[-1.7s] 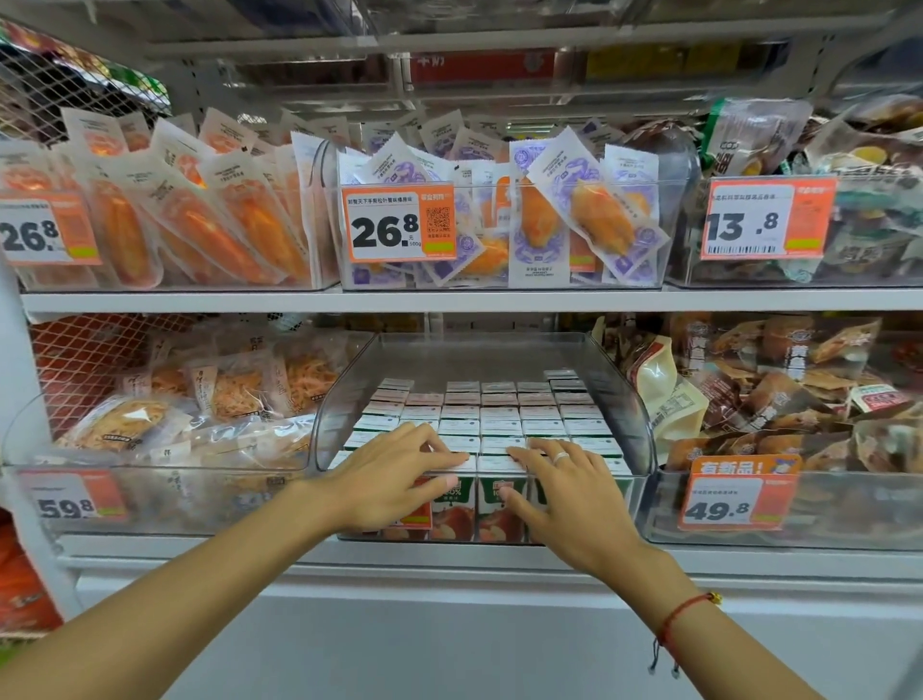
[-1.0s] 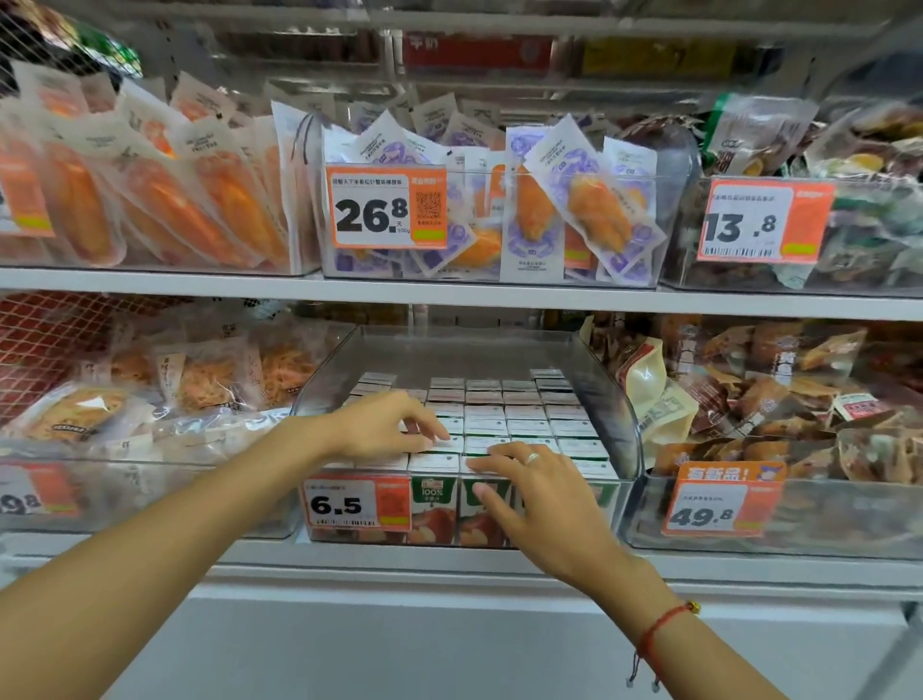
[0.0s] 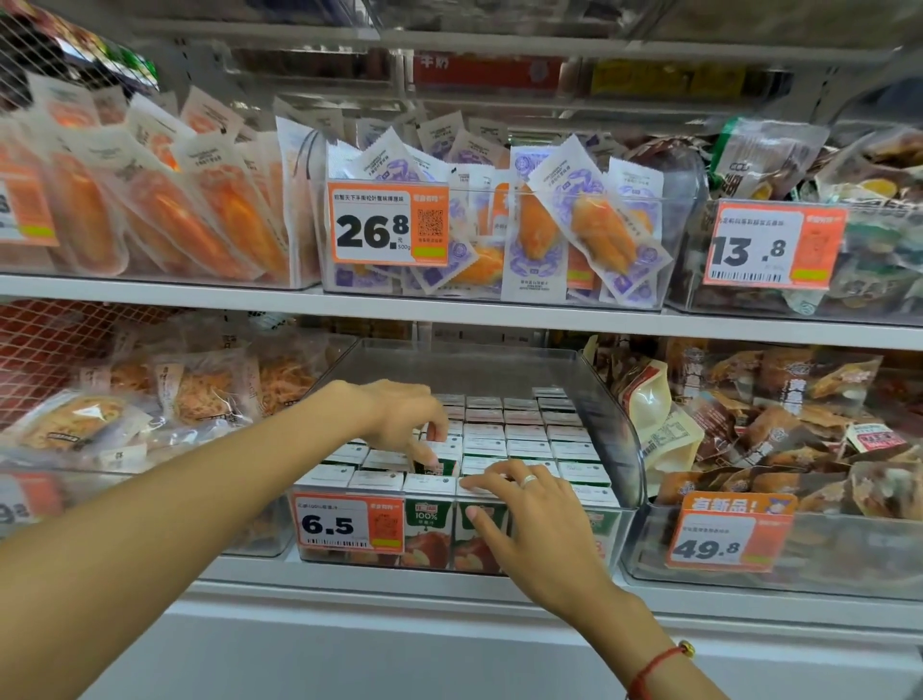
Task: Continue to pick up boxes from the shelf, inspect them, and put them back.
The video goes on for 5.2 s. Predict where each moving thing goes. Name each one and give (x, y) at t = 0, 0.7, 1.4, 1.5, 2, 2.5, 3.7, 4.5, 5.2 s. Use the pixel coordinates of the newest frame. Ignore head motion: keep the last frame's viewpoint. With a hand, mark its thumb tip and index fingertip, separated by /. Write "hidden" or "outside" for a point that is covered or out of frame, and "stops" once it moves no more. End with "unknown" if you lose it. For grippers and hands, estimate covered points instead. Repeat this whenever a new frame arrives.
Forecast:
small apple juice carton: (440, 453) (389, 542) (370, 598) (373, 568) (372, 570) (353, 553) (348, 568) (358, 546) (350, 533)
left hand: (442, 461)/(441, 437) (369, 463)/(386, 464) (372, 571)/(374, 532) (373, 583)/(373, 517) (367, 552)/(364, 504) (346, 529)/(335, 490) (346, 551)/(356, 482) (344, 529)/(364, 512) (366, 557)/(352, 481)
right hand: (465, 502)/(458, 476) (421, 485)/(391, 495) (398, 512)/(393, 546) (402, 517)/(389, 539) (426, 511)/(400, 519) (384, 557)/(385, 502) (350, 623)/(345, 558) (381, 556)/(368, 541) (368, 562)/(376, 495)

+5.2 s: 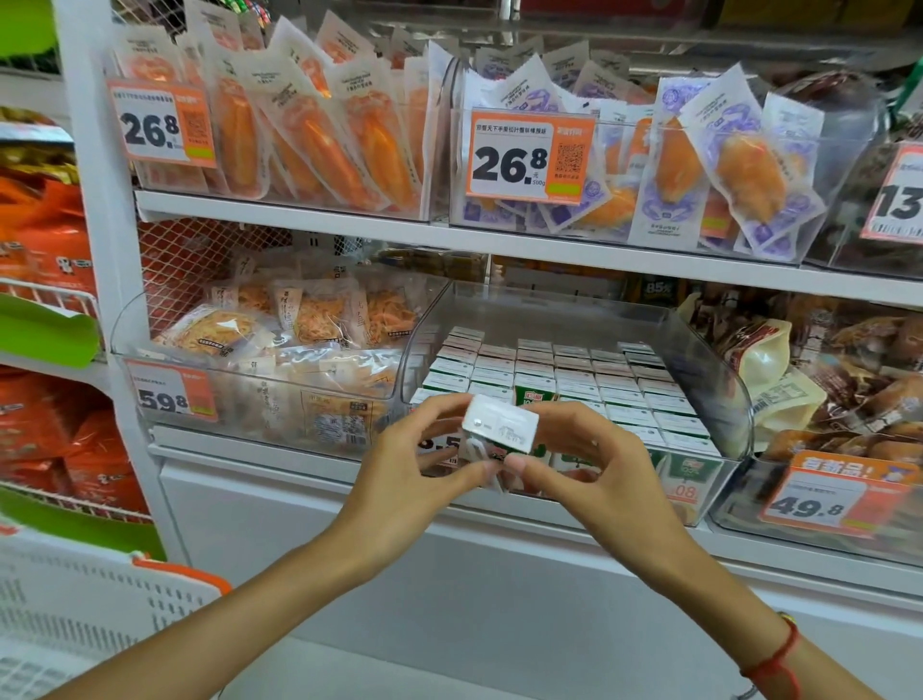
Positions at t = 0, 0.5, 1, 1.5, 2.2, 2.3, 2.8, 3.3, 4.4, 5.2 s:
small apple juice carton: (498, 440) (498, 469) (470, 451) (502, 468) (514, 465) (498, 441) (510, 416) (490, 436) (538, 384) (542, 403)
left hand: (495, 468)/(485, 400) (504, 472)/(492, 409) (463, 429)/(457, 401) (498, 451)/(503, 464) (517, 458)/(486, 447) (517, 471)/(462, 405) (492, 419)/(472, 413) (461, 441)/(476, 435) (535, 390)/(567, 353) (553, 392)/(553, 391)
right hand: (512, 467)/(513, 413) (523, 456)/(516, 411) (490, 499)/(484, 420) (523, 438)/(512, 457) (526, 434)/(510, 465) (533, 424)/(495, 461) (512, 454)/(514, 413) (523, 470)/(509, 412) (571, 439)/(586, 401) (569, 440)/(584, 401)

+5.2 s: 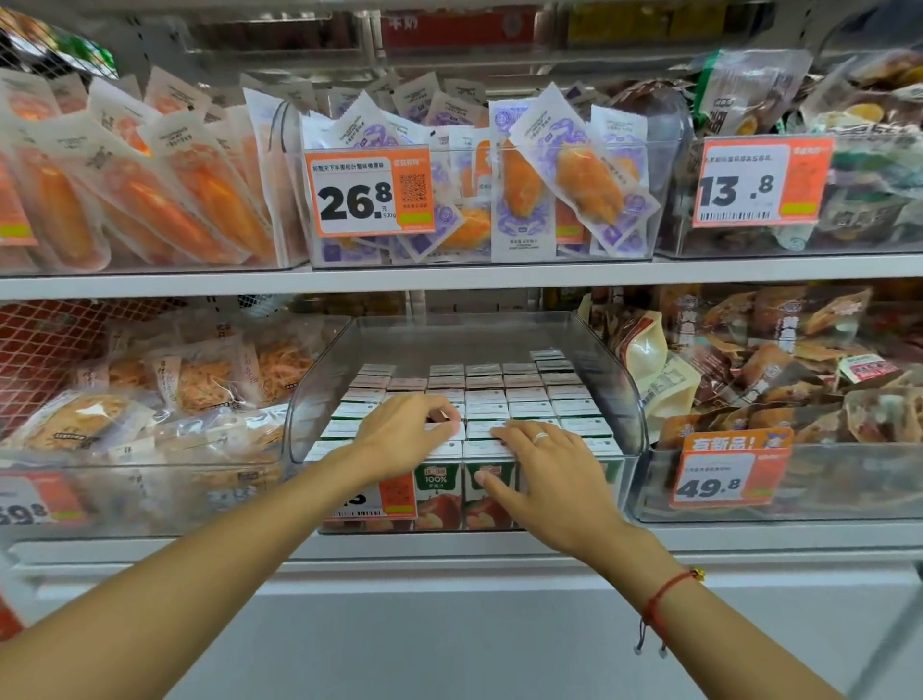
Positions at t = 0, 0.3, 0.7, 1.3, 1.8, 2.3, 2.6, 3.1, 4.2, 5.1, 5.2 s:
small apple juice carton: (456, 411) (456, 411) (456, 411) (446, 406) (429, 372) (395, 492) (398, 529) (407, 516) (417, 529) (392, 530) (405, 535)
left hand: (459, 418)/(462, 416) (447, 420)/(463, 418) (446, 416)/(447, 401) (452, 410)/(442, 398) (414, 339)/(411, 328) (348, 443)/(367, 442) (357, 469)/(363, 445) (378, 506)/(390, 490) (388, 513)/(403, 490) (385, 515)/(380, 492) (392, 520)/(393, 490)
right hand: (475, 467)/(490, 421) (476, 467)/(491, 423) (475, 466)/(491, 420) (477, 469)/(488, 426) (475, 467)/(489, 423) (455, 435)/(443, 447) (381, 477)/(368, 481) (409, 476)/(396, 479) (424, 461)/(405, 527) (405, 491)/(404, 528) (411, 484)/(414, 518)

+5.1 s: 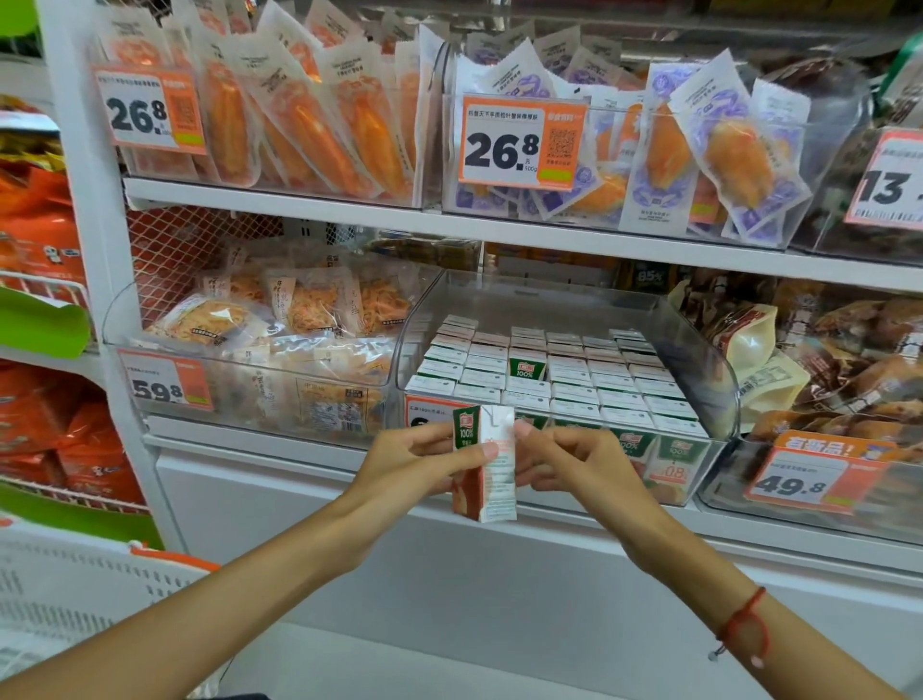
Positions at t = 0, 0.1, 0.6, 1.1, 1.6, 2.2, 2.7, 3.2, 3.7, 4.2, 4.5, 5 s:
small apple juice carton: (485, 463) (495, 470) (484, 422) (483, 434) (478, 447) (484, 443) (486, 429) (480, 442) (483, 456) (482, 460) (495, 431) (489, 433)
left hand: (494, 446)/(490, 426) (501, 451)/(501, 427) (475, 407)/(485, 398) (474, 420)/(492, 413) (469, 432)/(471, 411) (458, 434)/(477, 422) (493, 471)/(484, 389) (491, 465)/(481, 393) (470, 413)/(477, 440) (478, 431)/(474, 439) (482, 422)/(464, 390) (476, 431)/(470, 420)
right hand: (512, 429)/(503, 462) (521, 423)/(510, 456) (492, 472)/(487, 439) (490, 459)/(476, 447) (483, 466)/(494, 447) (479, 469)/(496, 432) (521, 412)/(499, 433) (510, 428)/(496, 406) (497, 435)/(485, 415) (503, 432)/(490, 439) (497, 435)/(491, 424) (502, 442)/(495, 412)

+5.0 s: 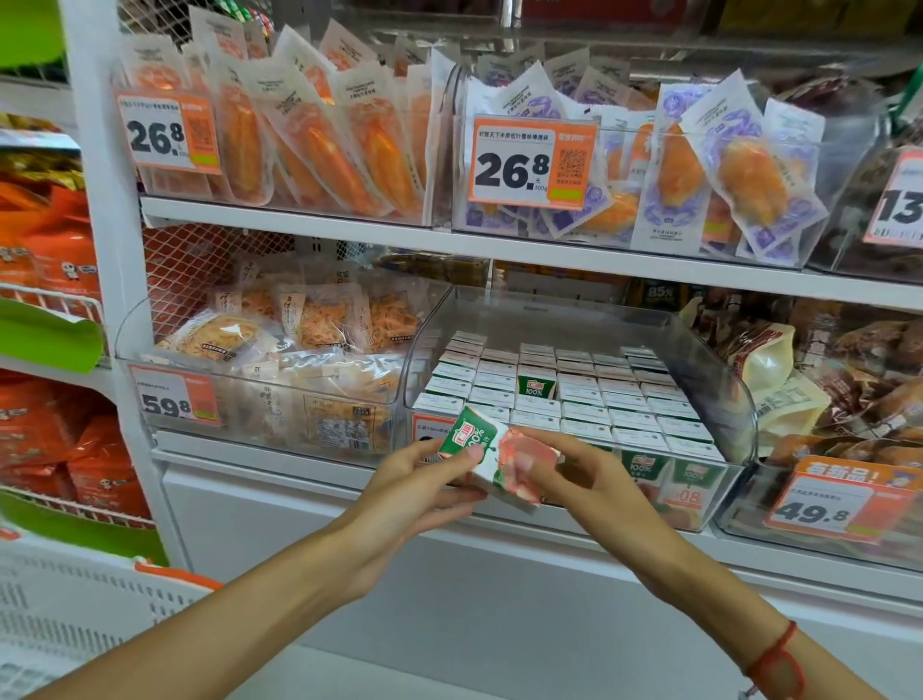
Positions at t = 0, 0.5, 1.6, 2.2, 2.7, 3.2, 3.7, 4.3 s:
small apple juice carton: (499, 455) (514, 458) (538, 359) (538, 383) stops
small apple juice carton: (537, 382) (537, 382) (537, 382) (537, 382) (537, 382) (537, 382) (535, 368) (529, 363)
left hand: (485, 452)/(479, 439) (511, 486)/(512, 425) (532, 358)/(541, 319) (531, 393)/(541, 376) (542, 386)/(543, 383) (541, 377)/(538, 365) (544, 368)/(535, 356) (532, 312)/(521, 289)
right hand: (512, 465)/(505, 433) (519, 480)/(524, 427) (572, 431)/(581, 414) (571, 429)/(582, 411) (584, 426)/(590, 410) (603, 418)/(602, 415) (604, 416)/(603, 419) (607, 419)/(609, 418)

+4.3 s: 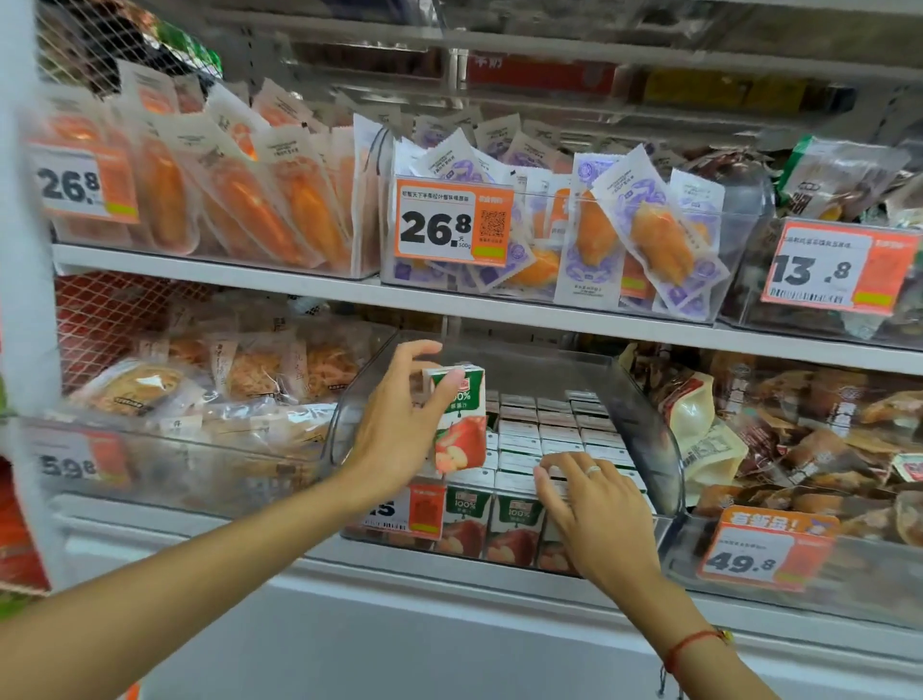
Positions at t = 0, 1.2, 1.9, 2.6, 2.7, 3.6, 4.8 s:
small apple juice carton: (457, 419) (430, 559) (399, 554) (416, 540) (417, 530) (414, 549) (390, 520)
left hand: (456, 368)/(447, 344) (413, 551)/(419, 537) (408, 537)/(401, 523) (399, 535)/(412, 494) (402, 535)/(403, 493) (410, 538)/(421, 515) (379, 499)/(385, 459)
right hand: (540, 473)/(545, 471) (442, 511)/(416, 540) (376, 609)/(409, 518) (405, 605)/(414, 534) (405, 596)/(427, 523) (395, 601)/(419, 528) (413, 586)/(393, 510)

